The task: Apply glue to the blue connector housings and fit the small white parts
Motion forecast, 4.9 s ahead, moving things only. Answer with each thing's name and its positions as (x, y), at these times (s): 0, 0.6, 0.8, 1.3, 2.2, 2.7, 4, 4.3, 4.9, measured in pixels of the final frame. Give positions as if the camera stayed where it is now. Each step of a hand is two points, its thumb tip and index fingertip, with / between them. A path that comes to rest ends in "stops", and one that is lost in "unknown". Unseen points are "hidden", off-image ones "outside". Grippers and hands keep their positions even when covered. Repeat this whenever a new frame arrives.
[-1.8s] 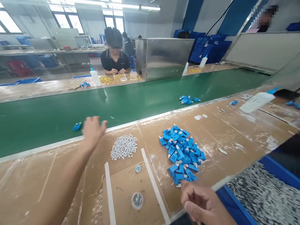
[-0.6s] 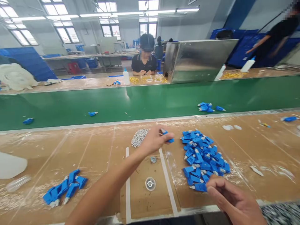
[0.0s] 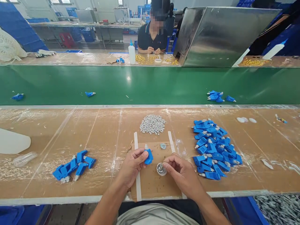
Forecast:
blue connector housing: (148, 156) (144, 160) (146, 164) (144, 167) (139, 165) (128, 155) (139, 171) (154, 183) (160, 186)
thin wooden glue stick: (163, 167) (168, 166) (175, 163) (167, 164) (167, 165) (159, 167) stops
small white part: hidden hidden hidden hidden hidden hidden (180, 154) (183, 163) (174, 165)
left hand: (149, 152)/(152, 152) (149, 155)/(156, 158) (154, 159)/(162, 165) (156, 161)/(165, 170) (150, 160)/(158, 166) (137, 157)/(144, 157) (142, 159)/(149, 161) (153, 162)/(160, 165) (164, 165)/(172, 165)
right hand: (164, 162)/(164, 167) (173, 163)/(172, 166) (183, 160)/(182, 162) (174, 162)/(172, 164) (174, 164)/(171, 165) (164, 140)/(164, 141) (182, 156)/(181, 150) (187, 161)/(182, 162) (175, 167)/(173, 169)

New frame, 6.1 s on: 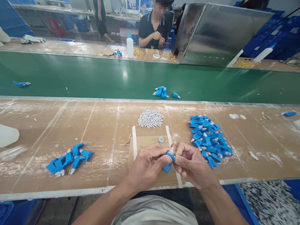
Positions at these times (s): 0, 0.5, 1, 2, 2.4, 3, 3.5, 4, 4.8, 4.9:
blue connector housing: (169, 161) (141, 95) (114, 74) stops
blue connector housing: hidden hidden hidden hidden hidden hidden hidden hidden (215, 165) (192, 158)
bunch of blue connector housings: (162, 92) (162, 92) (162, 92) (160, 91) (201, 109) (215, 120) hidden hidden hidden hidden
left hand: (173, 157)/(176, 168) (140, 98)/(140, 103) (146, 98)/(145, 82) (154, 98)/(158, 85) (193, 116)/(196, 105) (217, 113)/(213, 112) (221, 116)/(213, 116) (215, 200)/(210, 197) (211, 175)/(228, 162) (188, 162)/(193, 149)
right hand: (175, 158)/(180, 162) (193, 145)/(190, 150) (192, 111)/(194, 119) (159, 93)/(159, 92) (204, 116)/(203, 110) (246, 142)/(239, 142) (248, 135)/(241, 136) (229, 152)/(224, 148) (225, 164)/(219, 156) (216, 159)/(210, 149)

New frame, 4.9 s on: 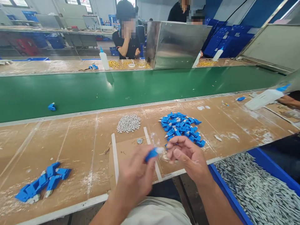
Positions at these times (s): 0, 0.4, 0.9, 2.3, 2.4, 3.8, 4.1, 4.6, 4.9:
blue connector housing: (152, 154) (118, 158) (118, 160) (131, 167) (130, 167) hidden (126, 158) (132, 156) (131, 156)
small white part: hidden hidden hidden hidden hidden (136, 124) (149, 136) (149, 139) (149, 142)
left hand: (151, 158)/(152, 146) (117, 155)/(120, 154) (117, 158)/(120, 158) (130, 161)/(138, 163) (128, 161)/(136, 161) unknown
right hand: (172, 150)/(170, 143) (142, 158)/(141, 157) (139, 162)/(136, 167) (141, 159)/(136, 161) (143, 155)/(139, 157) (138, 128)/(136, 127) (146, 135)/(144, 137) (151, 140)/(150, 136) (150, 141)/(148, 141)

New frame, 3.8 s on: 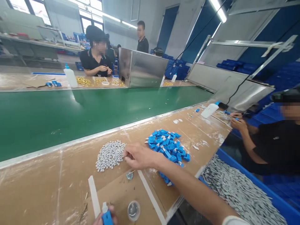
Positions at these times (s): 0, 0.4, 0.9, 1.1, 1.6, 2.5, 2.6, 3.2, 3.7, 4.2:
blue connector housing: hidden (124, 219) (134, 208) (134, 206) (136, 206) (140, 207) (141, 206) (140, 204) (141, 206) (145, 208)
small white part: (124, 157) (148, 177) (150, 183) (150, 186) (152, 186) (143, 207) (142, 208) (150, 193) (146, 202) (135, 218)
right hand: (127, 162)/(125, 162) (144, 177)/(142, 179) (154, 184)/(150, 177) (152, 185)/(148, 184) (154, 184)/(148, 187) (145, 206)/(144, 214) (143, 207)/(144, 215) (150, 193)/(148, 192) (147, 203)/(145, 204) (135, 218)/outside

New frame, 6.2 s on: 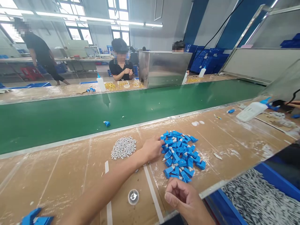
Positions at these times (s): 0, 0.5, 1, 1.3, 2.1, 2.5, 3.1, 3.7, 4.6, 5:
blue connector housing: hidden (150, 147) (102, 204) (100, 205) (97, 217) (96, 208) outside outside outside (84, 217)
thin wooden glue stick: (134, 197) (134, 197) (135, 200) (133, 202) (141, 196) (148, 190) (148, 194) (131, 207) (133, 207) (133, 200)
left hand: (163, 149)/(164, 147) (153, 147)/(151, 145) (116, 190)/(119, 187) (116, 191)/(120, 186) (123, 197)/(130, 198) (120, 195)/(125, 187) (116, 205)/(124, 198) (122, 211)/(135, 206) (120, 209)/(132, 204) (108, 201)/(116, 195)
right hand: (167, 193)/(170, 200) (171, 196)/(172, 202) (135, 194)/(136, 197) (136, 200)/(133, 204) (149, 191)/(146, 191) (153, 186)/(152, 186) (153, 190)/(151, 191) (139, 205)/(133, 207) (141, 204)/(136, 207) (141, 189)/(140, 184)

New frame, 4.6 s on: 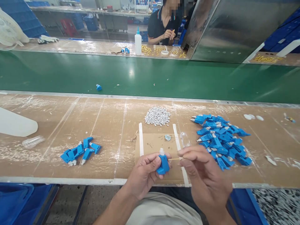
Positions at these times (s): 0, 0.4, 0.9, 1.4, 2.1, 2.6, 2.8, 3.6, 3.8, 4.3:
blue connector housing: (163, 164) (143, 148) (132, 144) (136, 138) (168, 152) (161, 148) (170, 144) (157, 62) stops
thin wooden glue stick: (175, 159) (163, 155) stops
small white part: hidden hidden (165, 124) (166, 127) (170, 146) (167, 146) hidden hidden hidden hidden
left hand: (161, 156)/(170, 157) (144, 148)/(150, 146) (141, 146)/(147, 147) (146, 139)/(153, 140) (165, 146)/(171, 147) (165, 147)/(173, 152) (171, 148)/(179, 156) (188, 109)/(190, 104) (198, 120)/(201, 117) (198, 115)/(196, 118)
right hand: (186, 160)/(183, 160) (175, 150)/(172, 146) (167, 125)/(166, 126) (167, 126)/(168, 131) (172, 144)/(170, 151) (168, 146)/(169, 151) (172, 144)/(177, 150) (224, 159)/(213, 167) (228, 161)/(217, 168) (221, 162)/(215, 170)

